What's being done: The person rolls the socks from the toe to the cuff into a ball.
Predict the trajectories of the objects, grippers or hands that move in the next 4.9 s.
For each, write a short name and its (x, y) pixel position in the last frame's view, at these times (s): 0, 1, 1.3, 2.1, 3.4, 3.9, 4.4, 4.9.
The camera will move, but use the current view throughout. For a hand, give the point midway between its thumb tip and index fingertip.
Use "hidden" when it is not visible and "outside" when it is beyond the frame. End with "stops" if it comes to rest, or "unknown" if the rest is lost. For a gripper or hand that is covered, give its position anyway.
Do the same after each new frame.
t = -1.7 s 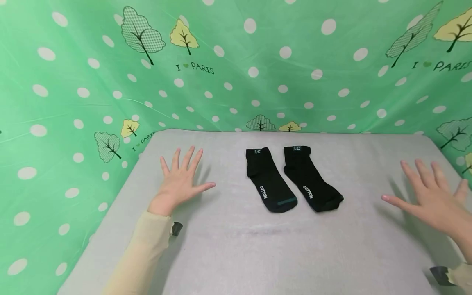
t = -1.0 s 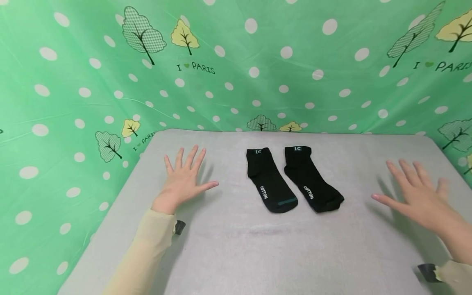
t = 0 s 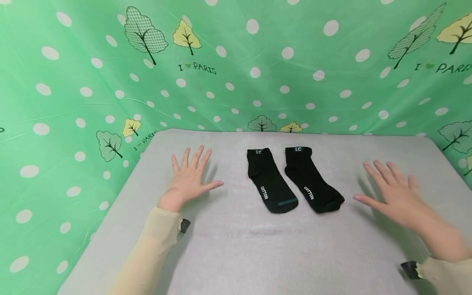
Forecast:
right hand: (360, 179) (327, 180) (317, 182) (301, 187) (288, 195) (287, 195) (288, 196) (295, 192)

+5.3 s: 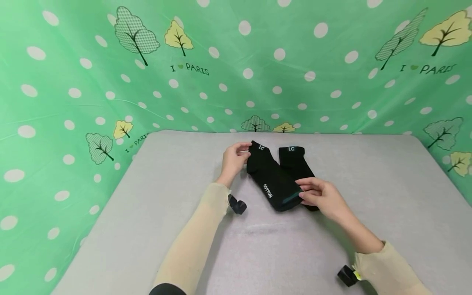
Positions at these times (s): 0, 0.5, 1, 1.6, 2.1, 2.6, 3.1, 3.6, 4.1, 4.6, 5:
black ankle sock with teal toe stripe: (272, 177) (286, 169) (302, 171) (306, 177) stops
left hand: (248, 148) (260, 140) (276, 138) (281, 154) (283, 159) (299, 178) (312, 200) (314, 208) (309, 201) (314, 209) (316, 210)
right hand: (297, 189) (314, 185) (331, 184) (336, 192) (336, 197) (333, 195) (329, 196) (333, 196) (327, 211) stops

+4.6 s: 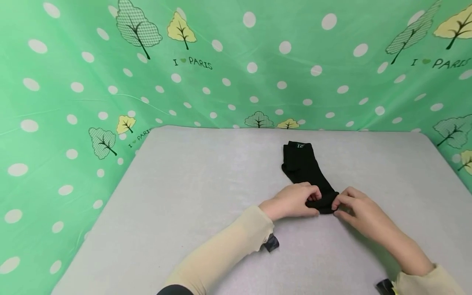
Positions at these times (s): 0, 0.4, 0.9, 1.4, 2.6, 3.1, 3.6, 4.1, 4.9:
left hand: (318, 208) (320, 209) (319, 206) (310, 202) (290, 196) (289, 196) (288, 200) stops
right hand: (334, 214) (334, 212) (330, 205) (325, 205) (311, 202) (314, 200) (313, 204) stops

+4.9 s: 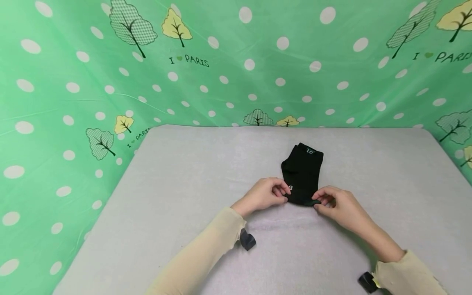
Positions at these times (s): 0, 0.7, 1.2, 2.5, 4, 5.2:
black ankle sock with teal toe stripe: (302, 176) (302, 174) (301, 176) (301, 175) (304, 168) (304, 167)
left hand: (286, 199) (286, 193) (284, 191) (284, 190) (289, 170) (290, 172)
right hand: (315, 204) (314, 200) (315, 197) (314, 195) (317, 181) (316, 180)

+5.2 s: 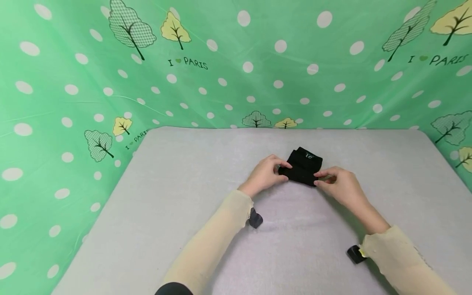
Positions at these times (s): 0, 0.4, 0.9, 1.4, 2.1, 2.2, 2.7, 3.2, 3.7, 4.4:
black ankle sock with teal toe stripe: (302, 168) (302, 167) (301, 167) (300, 166) (300, 164) (300, 165) (298, 165) (299, 163) (299, 160) (298, 153)
black ankle sock: (300, 168) (300, 167) (299, 167) (298, 166) (299, 164) (299, 165) (297, 165) (298, 163) (299, 160) (298, 153)
left hand: (288, 173) (289, 172) (288, 172) (286, 164) (289, 160) (289, 163) (287, 165) (288, 165) (287, 158) (288, 151)
right hand: (314, 181) (312, 181) (313, 176) (314, 167) (312, 167) (312, 167) (310, 166) (309, 168) (308, 164) (309, 155)

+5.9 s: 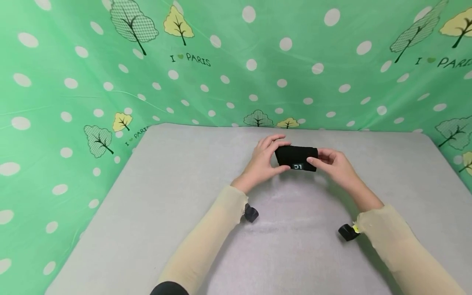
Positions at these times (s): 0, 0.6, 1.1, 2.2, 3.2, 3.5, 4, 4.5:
black ankle sock with teal toe stripe: (296, 158) (293, 163) (291, 159) (289, 161) (287, 165) (288, 165) (289, 165) (293, 166)
black ankle sock: (296, 158) (293, 163) (291, 159) (289, 161) (287, 165) (288, 165) (289, 165) (293, 166)
right hand: (308, 157) (304, 162) (300, 160) (297, 162) (301, 165) stops

